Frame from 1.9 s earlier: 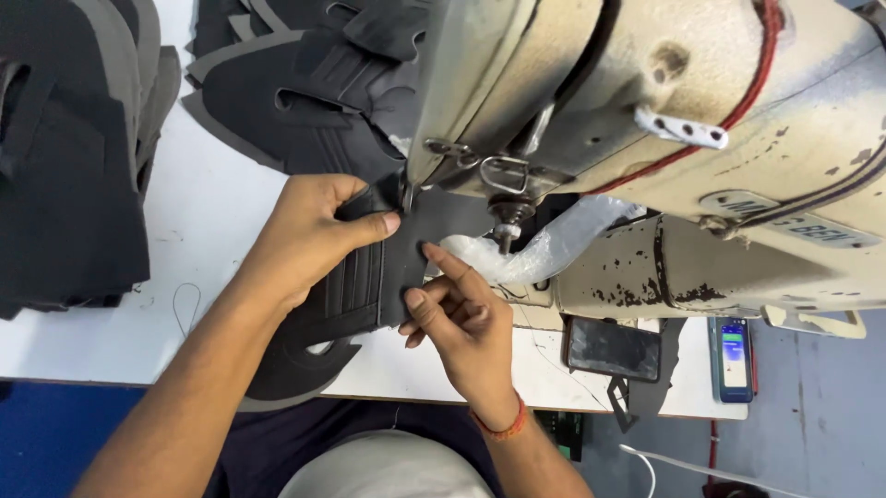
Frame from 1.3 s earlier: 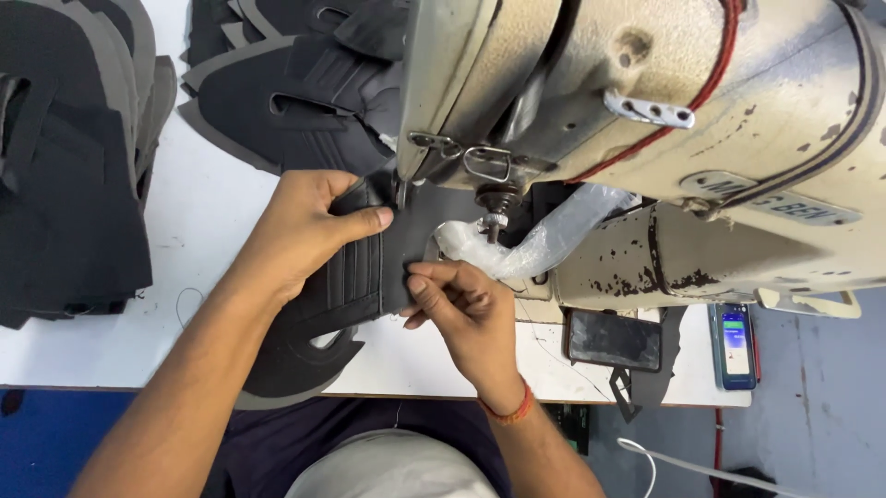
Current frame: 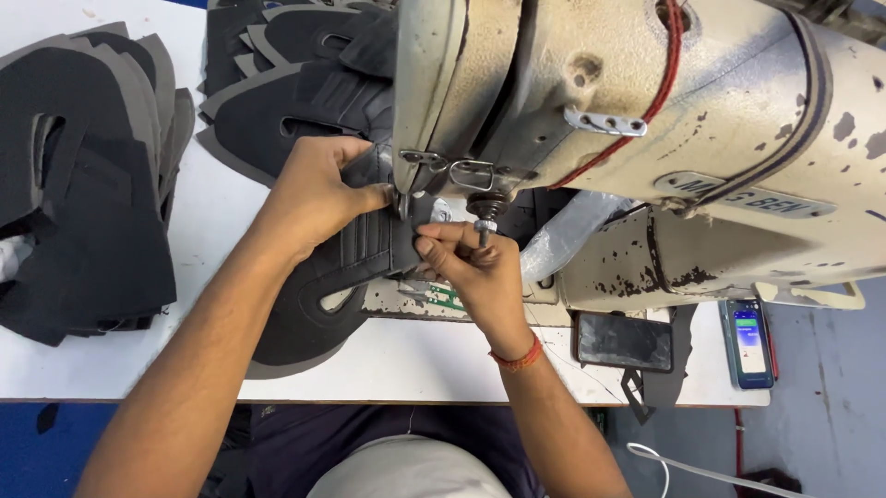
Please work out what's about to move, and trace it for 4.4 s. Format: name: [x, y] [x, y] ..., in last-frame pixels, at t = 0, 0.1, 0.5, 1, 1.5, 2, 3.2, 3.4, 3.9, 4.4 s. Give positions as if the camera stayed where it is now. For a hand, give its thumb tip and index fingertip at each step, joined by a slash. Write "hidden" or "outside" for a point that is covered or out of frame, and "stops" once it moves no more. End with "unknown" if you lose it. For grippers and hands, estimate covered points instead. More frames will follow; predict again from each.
black shoe upper with grey edge: [346, 266] [345, 264] [327, 283] [291, 258] [317, 185] [341, 134] [172, 317] [312, 160] [336, 222] [336, 222]
black shoe upper with grey edge: [80, 187] [80, 187] [80, 187] [80, 187] [80, 187] [80, 187] [80, 187] [80, 187] [24, 187] [359, 283]
left hand: [394, 193]/[398, 173] [395, 191]/[400, 163] [369, 228]/[365, 219] [387, 247]/[389, 255] [401, 227]/[400, 241] [400, 194]/[407, 202] [290, 172]/[263, 100] [316, 145]/[312, 127] [143, 193]/[92, 184] [359, 412]/[343, 387]
right hand: [425, 244]/[421, 230] [424, 240]/[421, 227] [426, 239]/[425, 221] [420, 260]/[421, 237] [465, 293]/[466, 279] [461, 278]/[427, 233] [453, 383]/[454, 375] [429, 388]/[427, 378] [417, 376]/[420, 369] [394, 442]/[394, 378]

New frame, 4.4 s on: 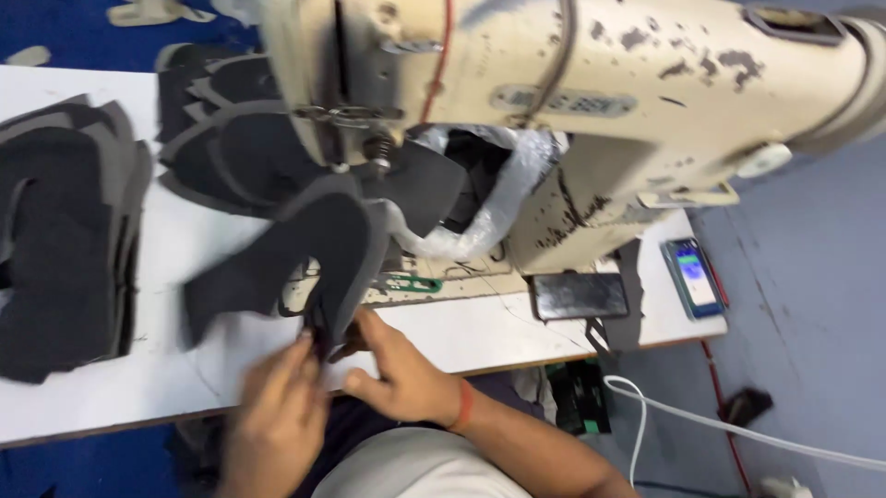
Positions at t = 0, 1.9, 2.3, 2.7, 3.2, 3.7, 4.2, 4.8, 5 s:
black shoe upper with grey edge: [305, 263] [312, 393] [406, 322] [394, 345] [396, 358] [392, 359] [398, 359] [380, 267] [364, 261]
small dark grey strip: hidden hidden hidden hidden [366, 410] [366, 409] [367, 411] [322, 290] [319, 265]
left hand: [315, 374]/[297, 351] [291, 444]/[290, 437] [357, 379]/[364, 355] [369, 385]/[367, 360] [367, 382]/[363, 357] [364, 387]/[365, 377] [368, 382]/[370, 380] [327, 245]/[328, 242] [320, 223]/[321, 225]
right hand: [333, 367]/[326, 311] [400, 420]/[390, 391] [379, 403]/[390, 355] [388, 393]/[392, 327] [396, 383]/[396, 356] [397, 377]/[398, 356] [395, 376]/[395, 360] [353, 264]/[348, 230] [344, 234]/[332, 207]

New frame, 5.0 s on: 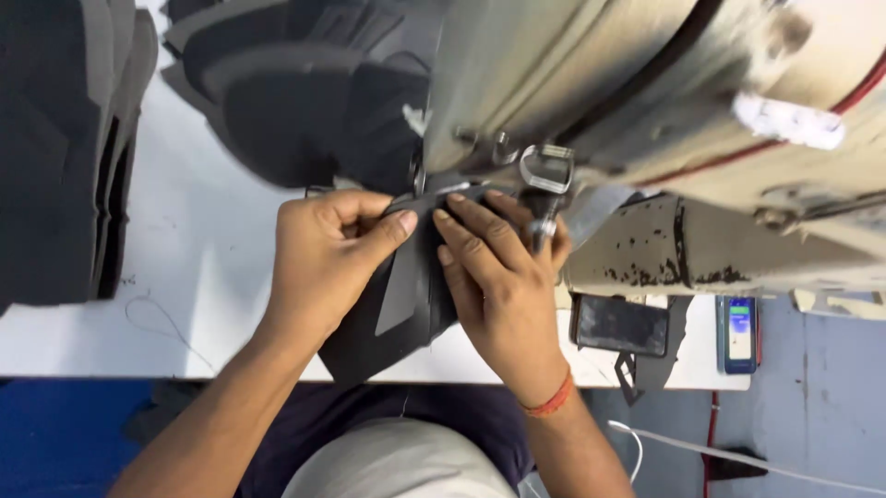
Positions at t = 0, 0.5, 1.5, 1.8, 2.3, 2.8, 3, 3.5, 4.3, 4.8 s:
black shoe upper with grey edge: [318, 122] [318, 122] [318, 122] [318, 122] [304, 173] [322, 92] [313, 98] stops
black shoe upper with grey edge: [436, 263] [428, 275] [433, 267] [433, 257] [438, 254] [433, 248] [432, 272] [419, 267] [417, 245] [415, 231]
small dark grey strip: [400, 279] [402, 279] [394, 268] [392, 261] [406, 255] [391, 254] [398, 276] [400, 263] [404, 245] [404, 209]
left hand: [410, 221]/[408, 220] [408, 221]/[406, 210] [407, 226]/[401, 214] [407, 222]/[405, 205] [416, 215]/[408, 204] [406, 210]/[405, 197] [397, 230]/[393, 225] [407, 223]/[403, 215] [407, 229]/[403, 224] [409, 225]/[408, 196]
right hand: [443, 252]/[439, 215] [443, 249]/[440, 217] [782, 306]/[804, 304] [798, 338]/[824, 338] [439, 143]/[416, 108] [535, 103]/[538, 87] [604, 156]/[599, 156] [430, 284]/[450, 249] [418, 273]/[449, 228] [448, 241]/[457, 208]

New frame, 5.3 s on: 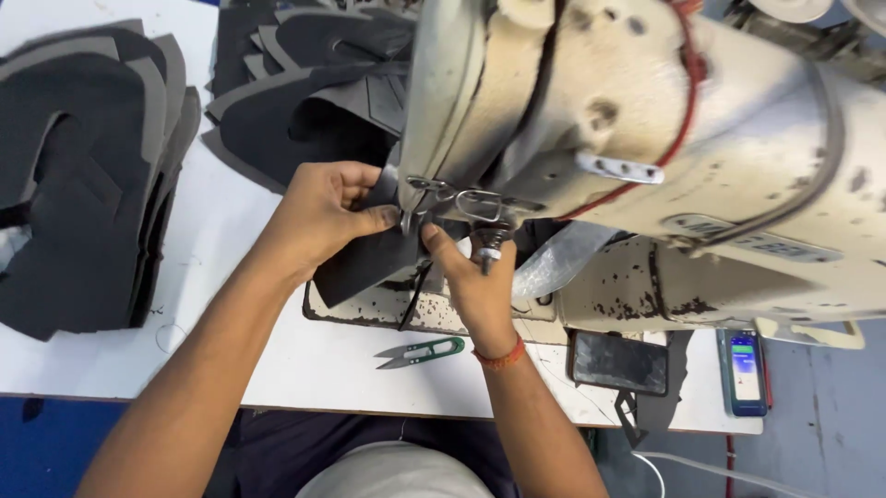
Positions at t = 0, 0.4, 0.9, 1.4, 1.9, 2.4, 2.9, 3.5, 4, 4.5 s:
black shoe upper with grey edge: [390, 242] [387, 227] [392, 240] [391, 232] [387, 218] [393, 220] [316, 255] [356, 298] [371, 301] [353, 310]
left hand: [398, 218]/[403, 191] [395, 214]/[402, 189] [392, 240]/[374, 228] [391, 213]/[373, 206] [383, 213]/[360, 215] [386, 205]/[372, 200] [336, 302]/[348, 322] [391, 266]/[369, 245] [392, 253]/[394, 250] [385, 258]/[383, 240]
right hand: [429, 230]/[436, 208] [432, 220]/[440, 212] [414, 305]/[439, 253] [414, 274]/[427, 227] [420, 255]/[423, 221] [429, 265]/[432, 230] [521, 402]/[538, 362] [438, 356]/[454, 316] [421, 294]/[423, 259] [425, 294]/[423, 262]

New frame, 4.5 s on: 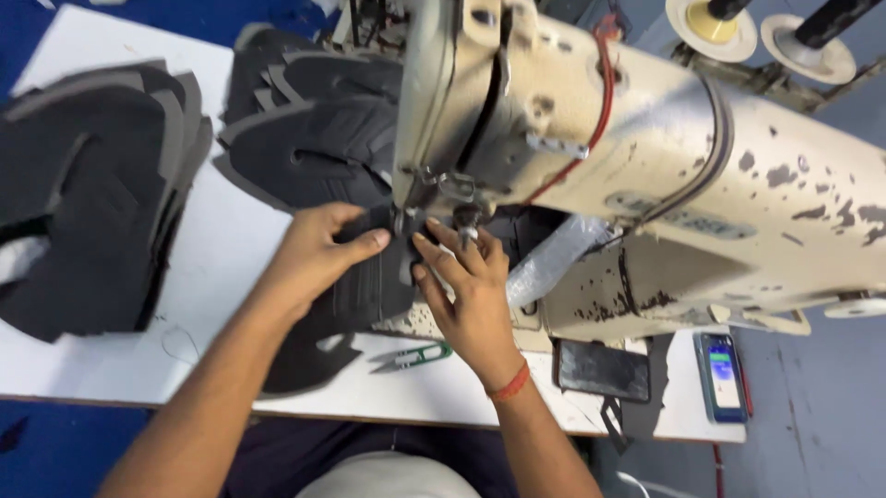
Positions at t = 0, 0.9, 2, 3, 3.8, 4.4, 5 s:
black shoe upper with grey edge: [357, 288] [356, 236] [336, 236] [357, 148] [355, 174] [354, 192] [341, 189]
stack of black shoe uppers: [94, 201] [94, 201] [94, 201] [94, 201] [94, 201] [94, 201] [101, 244]
green thread snips: [415, 357] [415, 357] [415, 357] [415, 357] [415, 357] [476, 371] [508, 362]
left hand: [385, 244]/[384, 231] [375, 231]/[371, 212] [399, 251]/[403, 269] [398, 209]/[399, 227] [371, 223]/[370, 231] [347, 211]/[347, 196] [127, 212]/[77, 172]
right hand: [419, 272]/[418, 243] [405, 281]/[420, 233] [410, 268]/[435, 231] [450, 275]/[431, 235] [665, 347]/[683, 348] [481, 381]/[487, 359] [513, 375]/[510, 363]

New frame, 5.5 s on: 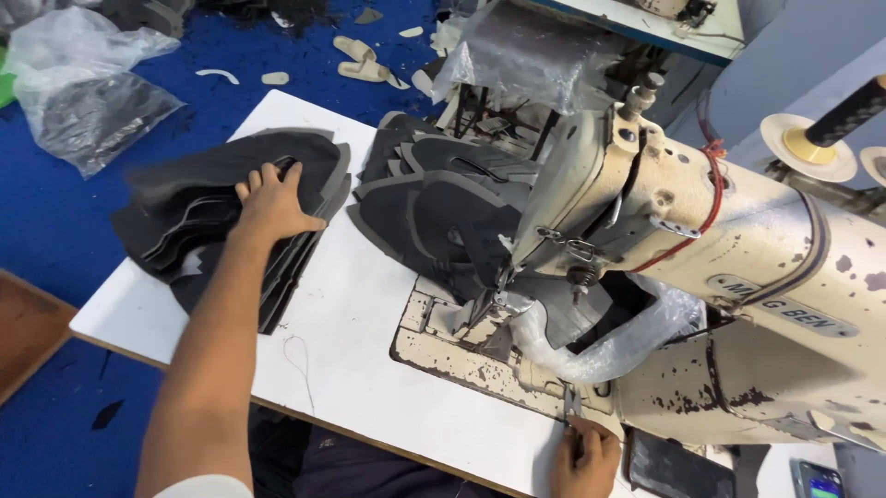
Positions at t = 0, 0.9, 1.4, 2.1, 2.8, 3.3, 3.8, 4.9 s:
black shoe upper with grey edge: [228, 173] [225, 181] [241, 194] [296, 184] [411, 370] [462, 410] [529, 401] [524, 437]
stack of black shoe uppers: [233, 228] [224, 236] [227, 246] [317, 253] stops
green thread snips: [572, 415] [569, 410] [571, 411] [587, 431] [587, 431] [587, 431] hidden hidden
small dark grey strip: hidden hidden hidden hidden hidden [626, 330] [497, 462] [503, 482]
left hand: [322, 225]/[297, 162] [329, 243]/[307, 166] [315, 255]/[313, 186] [327, 253]/[305, 225] [379, 419]/[370, 397] [440, 439]/[438, 420] [481, 410]/[491, 395] [504, 459]/[501, 441]
right hand: [570, 433]/[574, 422] [561, 426]/[566, 415] [563, 423]/[567, 413] [502, 451]/[510, 424] [565, 340]/[567, 322] [618, 330]/[626, 324] [500, 486]/[511, 484] [537, 462]/[545, 440]

